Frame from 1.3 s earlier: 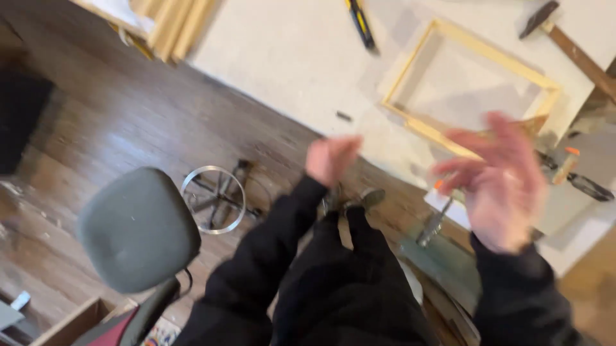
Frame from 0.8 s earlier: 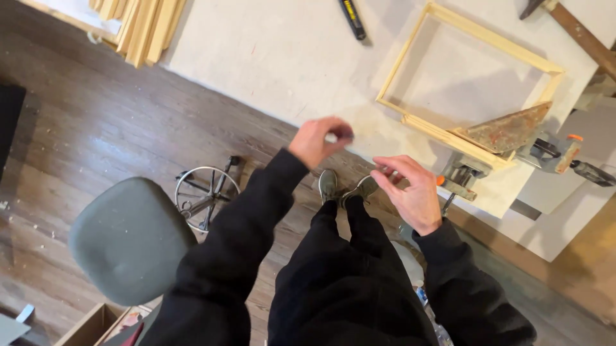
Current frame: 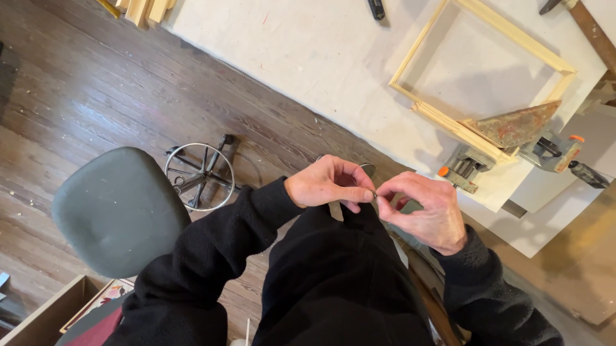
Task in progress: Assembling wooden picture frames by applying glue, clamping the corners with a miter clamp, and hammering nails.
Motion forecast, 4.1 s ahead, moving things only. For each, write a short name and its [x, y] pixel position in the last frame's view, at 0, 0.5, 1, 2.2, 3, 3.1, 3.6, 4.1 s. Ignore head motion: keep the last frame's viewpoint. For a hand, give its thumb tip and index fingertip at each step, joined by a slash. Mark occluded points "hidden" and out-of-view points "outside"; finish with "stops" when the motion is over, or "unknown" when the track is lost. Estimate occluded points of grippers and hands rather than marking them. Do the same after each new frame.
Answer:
small grey strip of brad nails: [373, 195] [382, 212] [365, 204] [386, 205] [342, 109] stops
single thin brad nail: hidden hidden hidden [397, 206] [475, 193] [500, 193] hidden hidden
left hand: [366, 197]/[372, 195] [372, 211]/[378, 211] [354, 204]/[366, 197] [382, 201]/[388, 204] [449, 177]/[454, 164] [498, 198]/[502, 187] [507, 176]/[516, 171] [498, 166]/[501, 160]
right hand: [378, 202]/[380, 192] [386, 211]/[392, 206] [372, 221]/[379, 208] [398, 211]/[405, 206] [483, 199]/[487, 192] [499, 200]/[502, 191] [590, 126]/[599, 109] outside

